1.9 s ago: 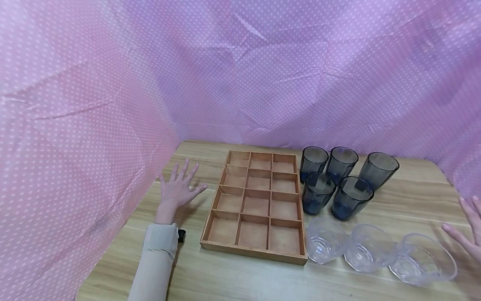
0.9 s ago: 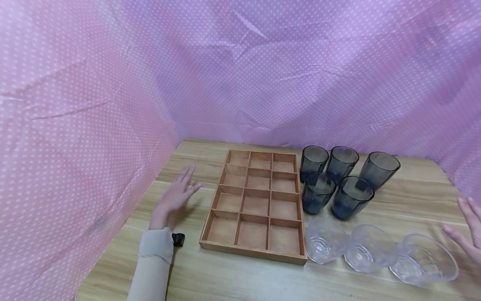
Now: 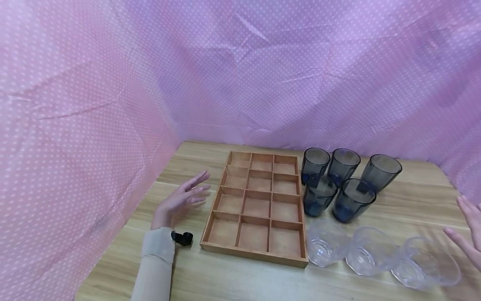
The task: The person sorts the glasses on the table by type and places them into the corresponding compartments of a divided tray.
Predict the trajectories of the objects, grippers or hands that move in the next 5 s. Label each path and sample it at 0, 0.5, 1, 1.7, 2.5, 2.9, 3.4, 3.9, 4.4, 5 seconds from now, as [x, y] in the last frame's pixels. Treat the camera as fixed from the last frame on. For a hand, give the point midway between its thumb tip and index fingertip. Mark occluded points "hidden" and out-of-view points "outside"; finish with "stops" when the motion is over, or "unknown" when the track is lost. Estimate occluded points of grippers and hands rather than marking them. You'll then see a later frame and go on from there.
left hand: [201, 181] [208, 184] [214, 190] [217, 193] stops
right hand: [458, 211] [459, 213] [454, 215] [437, 219] [384, 229] [360, 234] [349, 236] [342, 238] [340, 240] [337, 244]

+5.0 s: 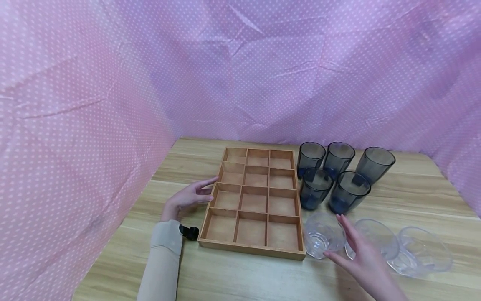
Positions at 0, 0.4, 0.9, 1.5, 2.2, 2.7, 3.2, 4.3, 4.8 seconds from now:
clear faceted glass: [324, 236] [324, 236] [321, 235] [321, 235] [323, 238] [324, 232] [318, 223] [287, 207] [272, 192]
right hand: [331, 236] [331, 236] [329, 236] [326, 239] [325, 240] [329, 232] [323, 224] [293, 204] [276, 190]

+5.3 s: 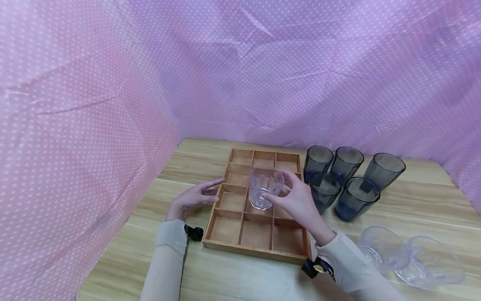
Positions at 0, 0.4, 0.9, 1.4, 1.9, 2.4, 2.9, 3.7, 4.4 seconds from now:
clear faceted glass: [265, 188] [256, 180] [248, 171] [241, 164] [239, 164] [238, 168] [238, 170] stops
right hand: [268, 184] [259, 176] [250, 167] [243, 158] [240, 159] [239, 162] [239, 167] [238, 171] [239, 171]

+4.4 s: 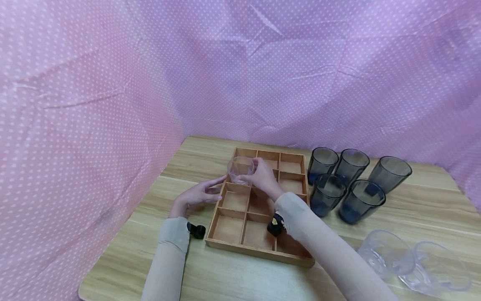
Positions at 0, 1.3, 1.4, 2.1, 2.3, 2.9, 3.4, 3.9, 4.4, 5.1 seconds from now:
right hand: [243, 169] [249, 180] [251, 183] [262, 194] [264, 196] [273, 201] [279, 205] [284, 206] [294, 210] [318, 218]

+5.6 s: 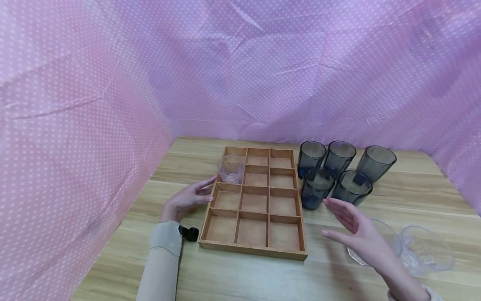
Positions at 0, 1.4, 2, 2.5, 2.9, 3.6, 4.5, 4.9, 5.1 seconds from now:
right hand: [325, 216] [376, 227] [389, 235] [387, 237] [383, 236] [381, 234] [380, 238] [374, 240] [374, 240]

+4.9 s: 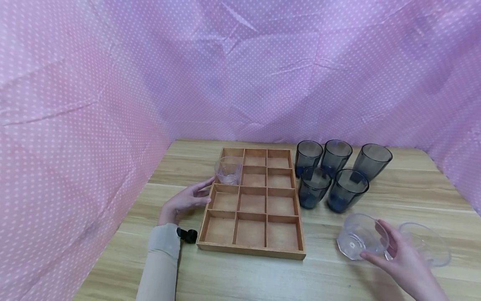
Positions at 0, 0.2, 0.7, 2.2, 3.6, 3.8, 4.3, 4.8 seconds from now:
clear faceted glass: [362, 237] [362, 237] [362, 235] [323, 223] [267, 182] [264, 174] [256, 165] [256, 164]
right hand: [372, 237] [372, 238] [371, 237] [330, 221] [271, 178] [267, 171] [259, 159] [258, 159]

